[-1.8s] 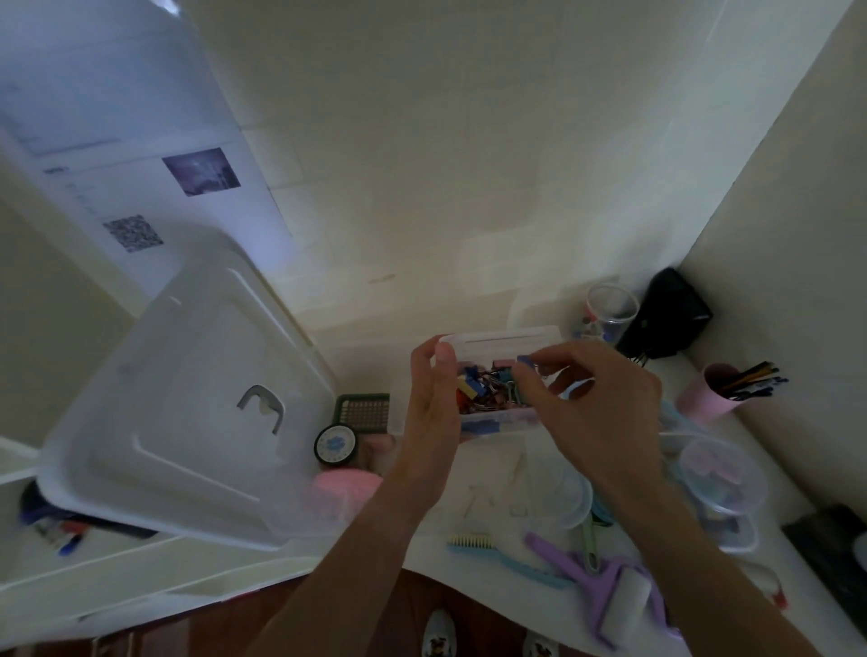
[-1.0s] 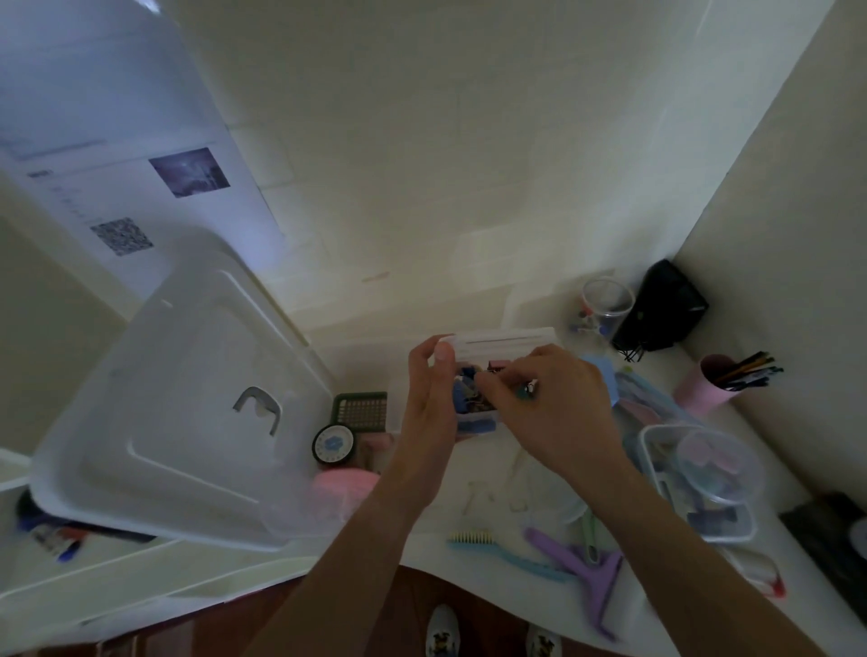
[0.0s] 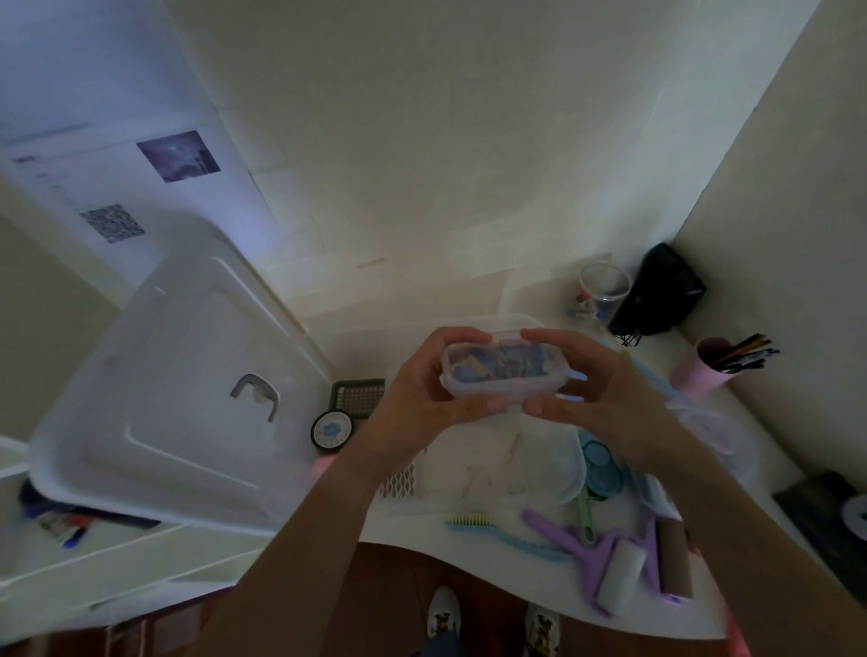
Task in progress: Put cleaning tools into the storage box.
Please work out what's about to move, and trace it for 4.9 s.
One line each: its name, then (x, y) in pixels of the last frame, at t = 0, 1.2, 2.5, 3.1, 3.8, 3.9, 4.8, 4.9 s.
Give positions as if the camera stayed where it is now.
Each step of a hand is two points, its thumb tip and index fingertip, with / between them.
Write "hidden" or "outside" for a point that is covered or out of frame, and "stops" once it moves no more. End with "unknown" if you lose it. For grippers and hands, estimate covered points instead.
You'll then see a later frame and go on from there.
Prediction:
small clear box of binder clips: (504, 368) (429, 372) (358, 376) (323, 371) (349, 374) (356, 378) (320, 386) (318, 385)
bunch of cotton swabs: (490, 474) (490, 474) hidden hidden (422, 433) (415, 432) hidden hidden
left hand: (495, 400)/(481, 347) (428, 403)/(408, 365) (366, 408)/(341, 370) (333, 397)/(303, 366) (356, 397)/(330, 370) (361, 400)/(336, 373) (321, 392)/(297, 371) (317, 390)/(293, 370)
right hand: (530, 407)/(527, 341) (499, 433)/(487, 431) (468, 481)/(462, 478) (418, 443)/(418, 441) (412, 442)/(416, 443) (412, 445)/(416, 444) (421, 473)/(429, 475) (424, 480)/(433, 482)

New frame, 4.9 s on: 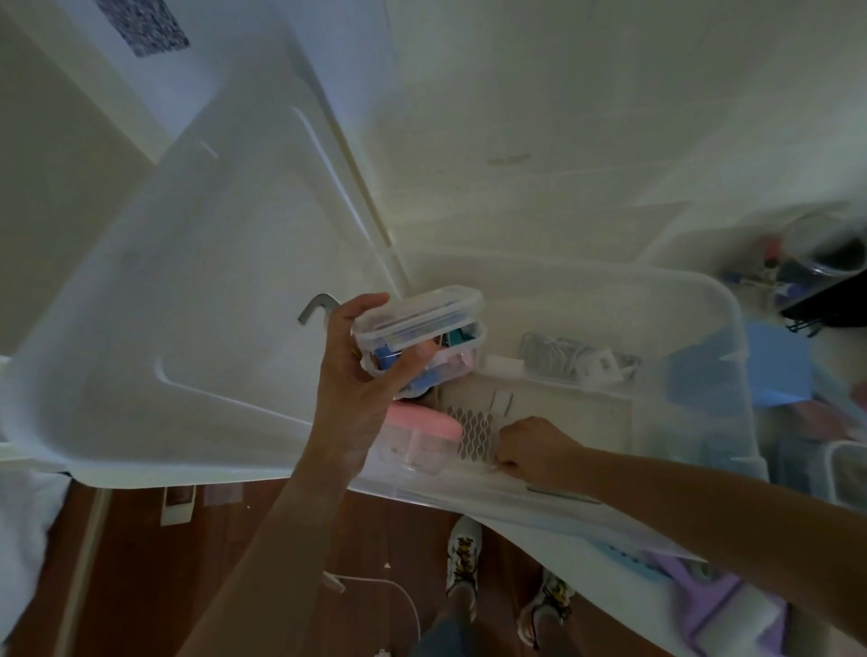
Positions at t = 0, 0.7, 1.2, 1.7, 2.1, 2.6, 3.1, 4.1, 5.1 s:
small clear box of binder clips: (421, 337) (529, 364) (596, 386) (613, 391) (622, 397) (643, 401) (669, 436) (671, 628) (613, 569)
bunch of cotton swabs: hidden (602, 415) (621, 398) (652, 411) (650, 422) hidden hidden hidden hidden
left hand: (425, 348)/(387, 305) (512, 326)/(499, 323) (604, 351)/(599, 339) (632, 344)/(604, 339) (622, 359)/(617, 350) (646, 412)/(630, 360) (692, 482)/(675, 396) outside/(658, 586) (586, 594)/(590, 580)
right hand: (507, 453)/(514, 455) (599, 424)/(609, 427) (644, 420)/(666, 427) (669, 402)/(682, 389) (690, 399)/(666, 399) (764, 434)/(738, 384) (728, 526)/(750, 401) outside/(764, 637) (694, 643)/(732, 603)

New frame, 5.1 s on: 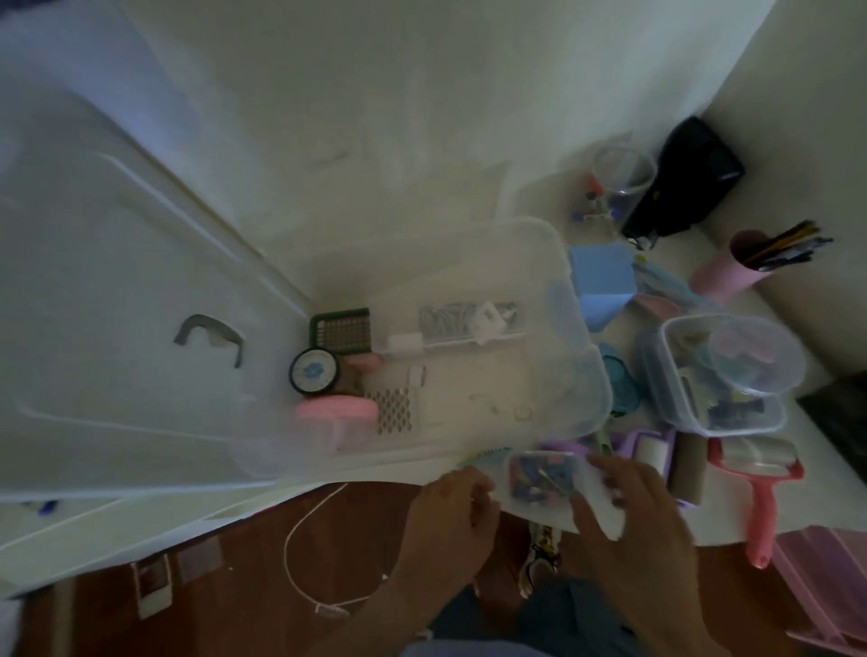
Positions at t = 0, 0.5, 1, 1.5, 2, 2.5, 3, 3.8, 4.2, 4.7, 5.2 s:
clear container with pink lid: (337, 419) (346, 417) (348, 414) (363, 415) (385, 375) (629, 360) (645, 203) (613, 243) stops
diamond-pattern mesh piece: (393, 410) (388, 411) (401, 415) (441, 409) stops
jar with black and white lid: (320, 373) (320, 373) (320, 373) (320, 373) (320, 373) (320, 373) (320, 373) (333, 376) (340, 378) (357, 366) (414, 369)
clear rectangular box with cable: (450, 321) (450, 321) (450, 321) (450, 321) (450, 321) (450, 321) (450, 321) (427, 311) (439, 319) (436, 307) (436, 307)
left hand: (490, 498)/(493, 487) (327, 428)/(323, 379) (340, 411)/(323, 389) (312, 415)/(348, 387) (339, 372)/(343, 367) (617, 341)/(592, 330) (615, 318)/(614, 305) (362, 365)/(350, 345) (317, 397)/(318, 354) (314, 328)/(321, 323) (319, 355)/(316, 319)
right hand: (573, 503)/(588, 460) (384, 411)/(389, 392) (411, 399)/(410, 387) (378, 406)/(400, 375) (362, 395)/(409, 346) (585, 406)/(677, 306) (621, 243)/(677, 173) (453, 324)/(445, 283) (435, 353)/(413, 320) (350, 368)/(356, 342) (378, 374)/(408, 330)

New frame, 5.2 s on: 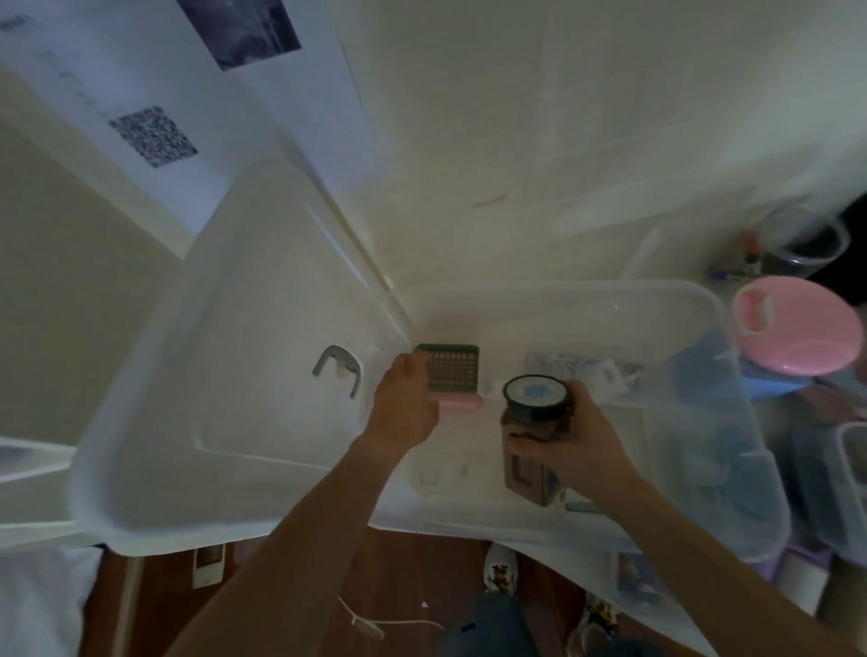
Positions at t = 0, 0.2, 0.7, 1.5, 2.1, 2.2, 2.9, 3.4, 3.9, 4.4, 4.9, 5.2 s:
diamond-pattern mesh piece: (542, 470) (542, 470) (542, 470) (542, 470) (542, 470) (542, 470) (539, 476) (459, 467) (433, 467) stops
jar with black and white lid: (535, 433) (573, 435) (578, 439) (565, 444) (617, 426) (627, 428) (652, 420) (651, 422) (644, 430) (522, 446) (481, 466) (480, 472)
green and pink soap dish: (448, 370) (449, 368) (455, 403) (448, 426) (456, 372) (455, 373) (445, 373) stops
translucent gray plastic disc: (583, 507) (583, 507) (583, 507) (583, 507) (583, 507) (583, 507) (583, 507) (583, 507) (580, 505) (471, 480) (457, 396) (529, 383)
left hand: (430, 396)/(431, 357) (441, 425)/(449, 352) (444, 435)/(446, 363) (434, 453)/(445, 388) (438, 388)/(444, 336) (438, 393)/(437, 346) (517, 471)/(558, 459) (440, 470)/(472, 440) (568, 504)/(556, 507) (452, 455)/(453, 461) (435, 396)/(436, 397) (508, 406)/(510, 407)
right hand: (502, 436)/(536, 392) (541, 431)/(582, 394) (549, 442)/(587, 400) (538, 455)/(572, 408) (585, 441)/(627, 397) (596, 443)/(636, 399) (625, 438)/(666, 397) (622, 437)/(663, 400) (614, 455)/(658, 394) (501, 458)/(543, 412) (452, 496)/(509, 431) (533, 429)/(554, 407)

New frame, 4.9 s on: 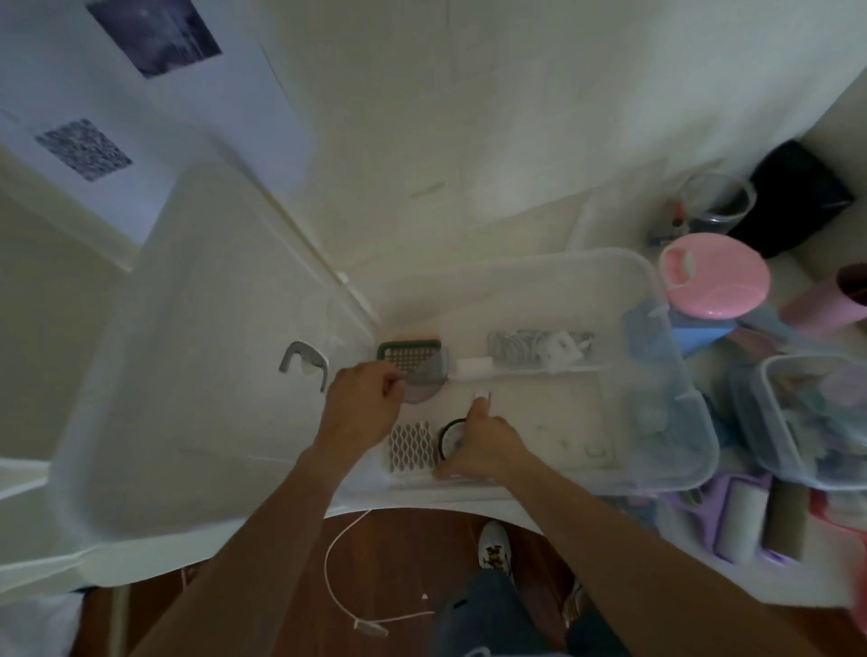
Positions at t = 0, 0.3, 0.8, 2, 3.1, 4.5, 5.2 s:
translucent gray plastic disc: (423, 378) (495, 359) (860, 501) hidden hidden hidden hidden
left hand: (399, 379)/(400, 380) (464, 376)/(465, 376) (823, 458)/(803, 468) (827, 402)/(841, 392) (819, 484)/(824, 429) (847, 402)/(822, 384) (744, 402)/(747, 378)
right hand: (426, 471)/(476, 406) (489, 393)/(509, 373) outside/(849, 507) outside (826, 433)/outside outside outside

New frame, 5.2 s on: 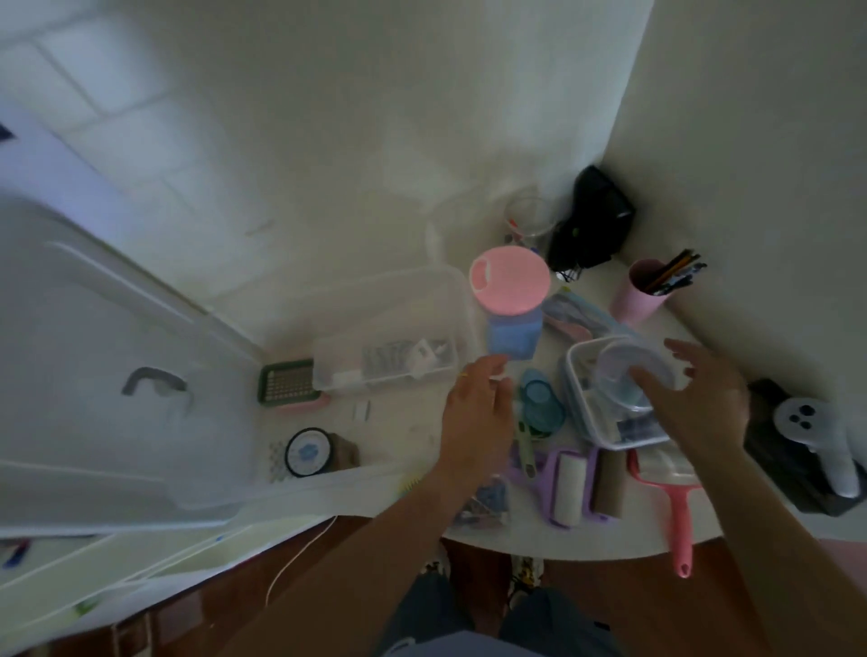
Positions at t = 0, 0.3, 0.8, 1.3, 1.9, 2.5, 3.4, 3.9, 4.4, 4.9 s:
clear rectangular box with cable: (387, 358) (387, 358) (387, 358) (387, 358) (373, 361) (375, 368) (353, 333) (359, 270) (344, 270) (353, 269)
left hand: (503, 377)/(508, 358) (494, 391)/(499, 366) (419, 382)/(417, 359) (461, 367)/(461, 345) (341, 388)/(326, 329) (330, 407)/(334, 364) (302, 359)/(279, 282) (229, 241)/(245, 232) (271, 299)/(223, 219) (312, 340)/(226, 234)
right hand: (634, 369)/(663, 351) (632, 381)/(647, 363) (642, 379)/(647, 348) (635, 373)/(641, 334) (378, 389)/(388, 343) (398, 381)/(383, 346) (370, 366)/(354, 295) (321, 223)/(330, 201) (349, 281)/(346, 263) (420, 314)/(345, 172)

